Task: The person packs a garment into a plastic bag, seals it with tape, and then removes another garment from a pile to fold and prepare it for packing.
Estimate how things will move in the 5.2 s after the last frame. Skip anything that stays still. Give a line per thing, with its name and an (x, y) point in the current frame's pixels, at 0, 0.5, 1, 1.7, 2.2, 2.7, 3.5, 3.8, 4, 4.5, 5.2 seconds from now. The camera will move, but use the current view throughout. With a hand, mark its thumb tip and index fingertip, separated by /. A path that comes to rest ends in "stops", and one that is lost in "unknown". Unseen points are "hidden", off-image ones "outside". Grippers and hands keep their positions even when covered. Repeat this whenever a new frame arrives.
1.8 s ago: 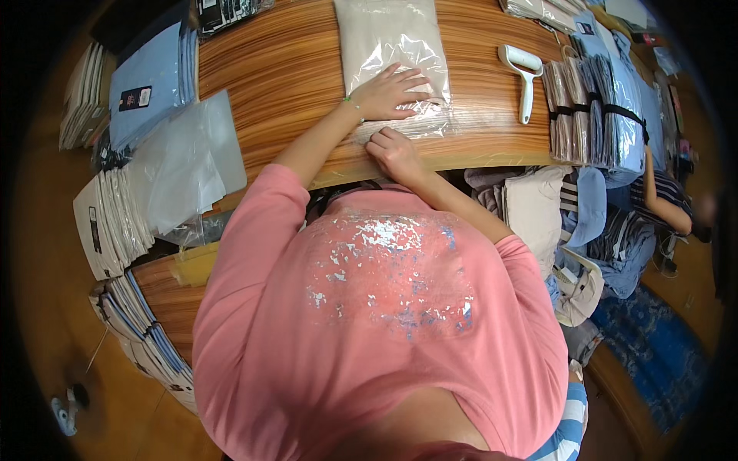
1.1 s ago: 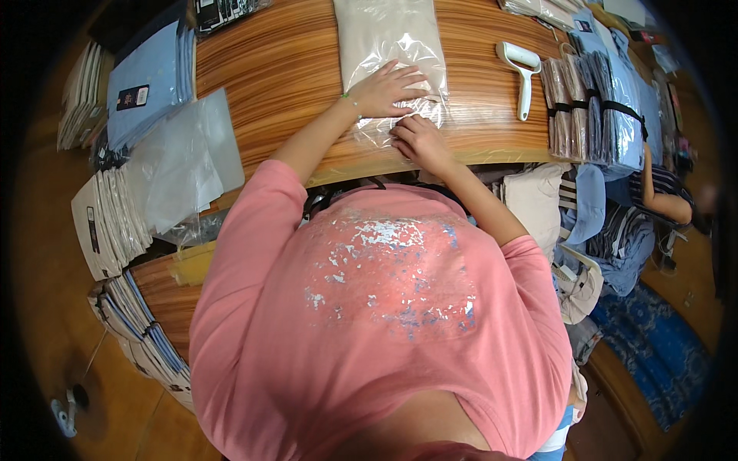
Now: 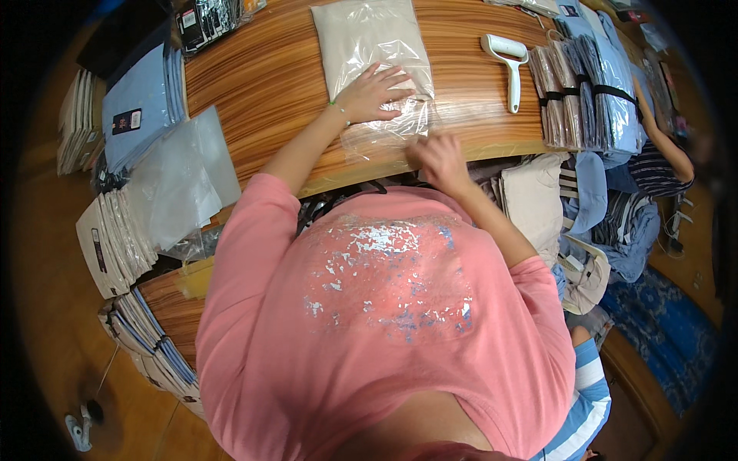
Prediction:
left hand: (400, 113)/(414, 91) (401, 115)/(416, 94) (399, 113)/(414, 90) (399, 114)/(414, 91) (397, 114)/(409, 91) (327, 131)/(336, 117) (332, 101)/(330, 103) (322, 80)/(329, 81) (318, 60)/(324, 62) stops
right hand: (421, 158)/(414, 146) (437, 149)/(431, 139) (448, 156)/(440, 139) (447, 140)/(444, 132) (459, 133)/(456, 124) (441, 112)/(433, 104) (434, 75)/(433, 82) (428, 64)/(426, 66) (426, 63)/(424, 64) (439, 50)/(427, 63) (415, 42)/(420, 45)

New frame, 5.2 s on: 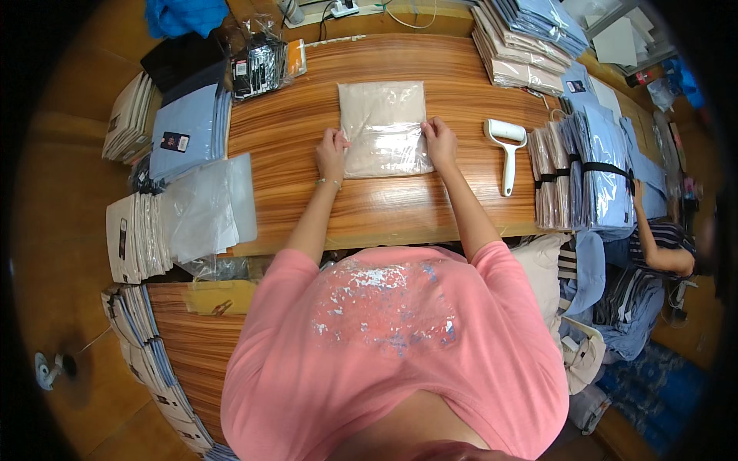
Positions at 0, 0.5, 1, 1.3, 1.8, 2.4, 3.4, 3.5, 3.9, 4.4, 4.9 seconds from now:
beige shirt in clear plastic bag: (384, 128) (382, 128) (382, 129) (388, 121) (399, 144) (394, 134) (398, 150) (401, 149) (392, 170) (390, 172) (374, 163)
left hand: (341, 131)/(340, 137) (343, 138)/(341, 133) (339, 154)/(323, 132) (357, 167)/(357, 139) (358, 81)/(338, 69) (395, 103)/(390, 90) (399, 102)/(393, 95) (395, 94)/(388, 84) (398, 150)/(376, 119) (394, 148)/(370, 119) (287, 121)/(272, 119)
right hand: (422, 124)/(427, 128) (417, 130)/(422, 128) (430, 151)/(439, 128) (423, 163)/(419, 152) (428, 87)/(436, 75) (398, 99)/(396, 90) (399, 101)/(398, 94) (401, 91)/(403, 82) (405, 138)/(406, 116) (396, 138)/(397, 114) (394, 133)/(396, 111)

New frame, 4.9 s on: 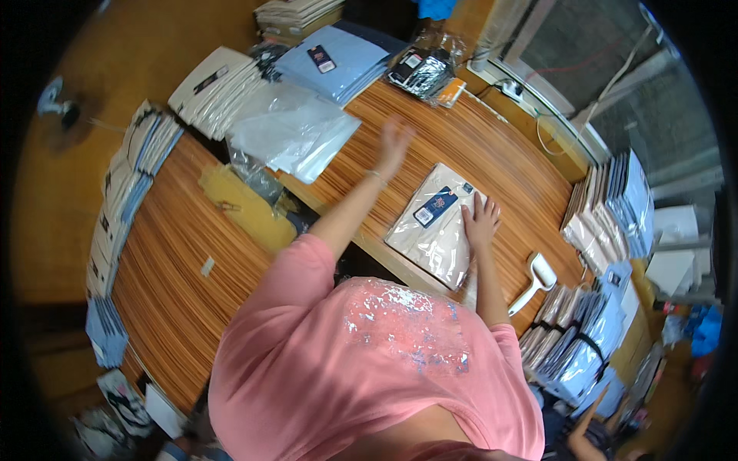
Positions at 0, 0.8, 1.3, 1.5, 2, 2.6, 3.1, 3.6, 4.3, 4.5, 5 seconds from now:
bunch of bagged beige shirts: (219, 90) (219, 90) (219, 90) (219, 90) (219, 90) (219, 90) (219, 90) (208, 91) (203, 88) (225, 83) (217, 69)
bagged beige shirt with navy tag: (209, 78) (209, 78) (209, 78) (209, 78) (209, 78) (209, 78) (209, 78) (202, 83) (197, 82) (221, 72) (212, 63)
left hand: (410, 129)/(399, 117) (308, 59)/(318, 71) (315, 59)/(325, 71) (318, 62)/(328, 72) (338, 77)/(328, 91) (216, 129)/(204, 129) (208, 117)/(181, 118) (205, 108)/(187, 103) (208, 110)/(187, 114) (209, 97)/(187, 102) (206, 76)/(187, 77)

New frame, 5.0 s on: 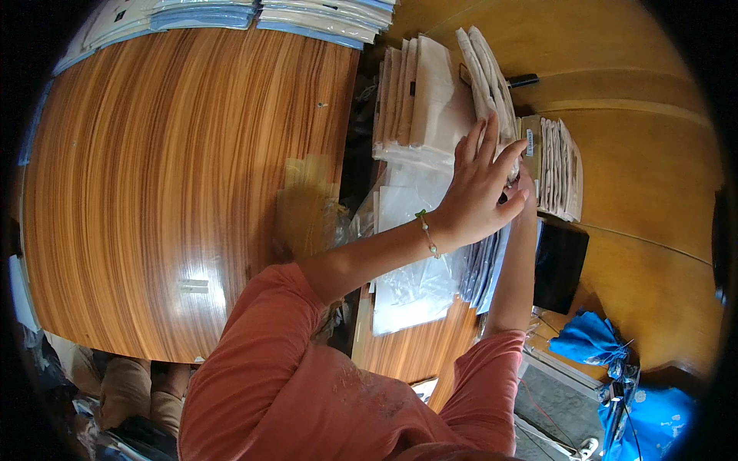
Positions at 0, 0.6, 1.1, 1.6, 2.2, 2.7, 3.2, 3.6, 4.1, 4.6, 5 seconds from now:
beige shirt in clear plastic bag: (424, 390) (424, 390) (424, 390) (401, 410) (403, 413) (411, 405) stops
stack of bagged blue shirts: (484, 265) (484, 265) (484, 265) (484, 265) (506, 243) (514, 246) (500, 240) (503, 257) (491, 255) stops
bunch of bagged beige shirts: (487, 98) (475, 110) (466, 116) (467, 120) (467, 120) (467, 120) (467, 120) (467, 120) (467, 120) (469, 103) (487, 102)
bagged beige shirt with navy tag: (498, 92) (491, 105) (481, 110) (491, 116) (491, 116) (491, 116) (491, 116) (491, 116) (491, 116) (485, 104) (504, 97)
left hand: (523, 194)/(525, 145) (494, 168)/(482, 120) (454, 166)/(464, 120) (445, 311)/(448, 292) (503, 238)/(486, 236) (524, 240)/(499, 240) (496, 239)/(481, 238) (492, 264)/(480, 244) (413, 197)/(406, 168) (440, 141)/(413, 100) (496, 181)/(476, 113)
right hand: (517, 159)/(508, 149) (513, 164)/(509, 157) (521, 175)/(530, 165) (443, 368)/(449, 368) (419, 382)/(427, 384) (421, 382)/(428, 384) (420, 382)/(428, 384) (420, 382)/(428, 383) (456, 377)/(459, 373) (534, 170)/(532, 166) (521, 152)/(507, 149)

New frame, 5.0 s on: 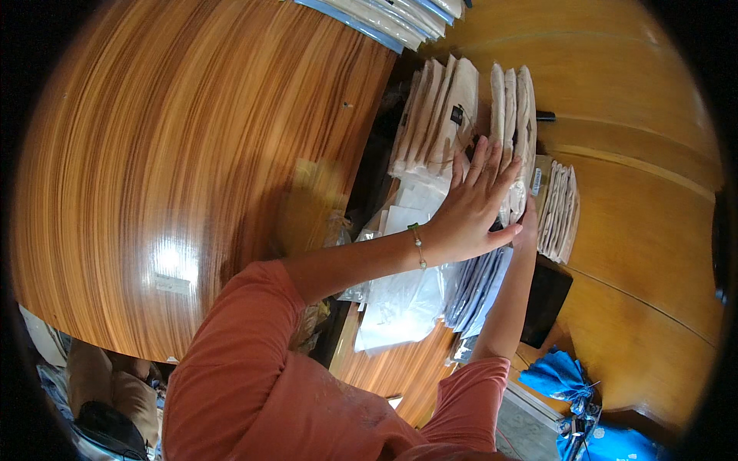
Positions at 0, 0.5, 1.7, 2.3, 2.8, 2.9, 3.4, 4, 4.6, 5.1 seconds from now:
bunch of bagged beige shirts: (507, 133) (494, 135) (505, 137) (506, 147) (508, 146) (505, 144) (502, 149) (499, 218) (406, 277) (417, 292)
stack of bagged beige shirts: (438, 121) (438, 121) (438, 121) (438, 121) (438, 121) (438, 121) (438, 121) (438, 121) (458, 128) (473, 115)
bagged beige shirt with navy tag: (526, 133) (515, 139) (528, 133) (529, 145) (530, 143) (528, 142) (523, 145) (512, 233) (426, 275) (419, 277)
left hand: (515, 226)/(514, 156) (485, 187)/(482, 140) (510, 226)/(525, 181) (478, 162)/(443, 115) (476, 159)/(441, 118) (459, 142)/(426, 109) (469, 153)/(452, 115) (479, 240)/(483, 191) (447, 141)/(421, 135) (477, 107)/(464, 68)
right hand: (529, 190)/(515, 182) (530, 188)/(519, 181) (527, 195)/(514, 185) (532, 194)/(518, 185) (532, 192)/(519, 184) (533, 192)/(517, 186) (527, 197)/(511, 191) (490, 278)/(490, 266) (423, 321)/(437, 317) (411, 343)/(438, 346)

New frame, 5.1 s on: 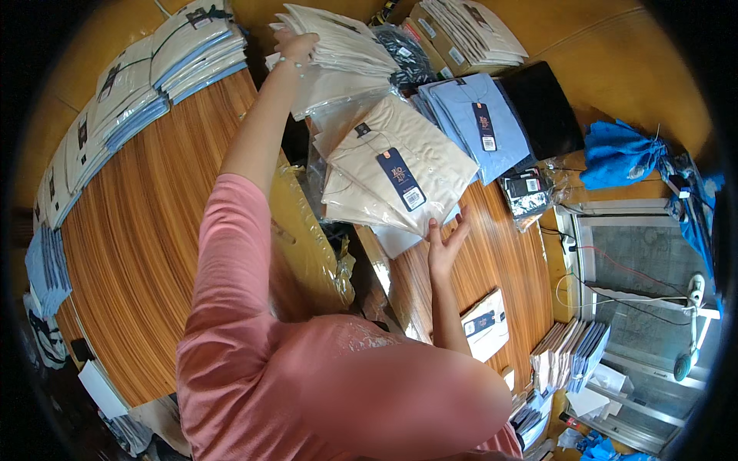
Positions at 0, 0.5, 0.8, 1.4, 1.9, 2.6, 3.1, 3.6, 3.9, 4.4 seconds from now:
bunch of bagged beige shirts: (392, 173) (392, 173) (392, 173) (392, 173) (392, 173) (392, 173) (382, 178) (375, 199) (375, 199) (395, 185)
stack of bagged beige shirts: (337, 44) (296, 83) (298, 77) (302, 73) (370, 168) (493, 275) (502, 276) stops
bagged beige shirt with navy tag: (402, 163) (402, 163) (402, 163) (402, 163) (402, 163) (402, 163) (387, 158) (404, 180) (406, 110) (325, 79)
left hand: (316, 40)/(287, 34) (252, 94)/(250, 93) (269, 87)/(268, 87) (262, 90)/(264, 90) (275, 198)/(276, 182) (446, 246)/(432, 201) (341, 166)/(327, 152) (327, 157)/(320, 141) (274, 117)/(298, 110) (365, 188)/(349, 171)
right hand: (434, 221)/(467, 209) (428, 172)/(442, 148) (377, 80)/(380, 74) (329, 49)/(339, 46) (446, 195)/(471, 166) (519, 283)/(530, 276) (429, 189)/(438, 181) (446, 203)/(434, 197) (440, 131)/(428, 122) (450, 200)/(453, 195)

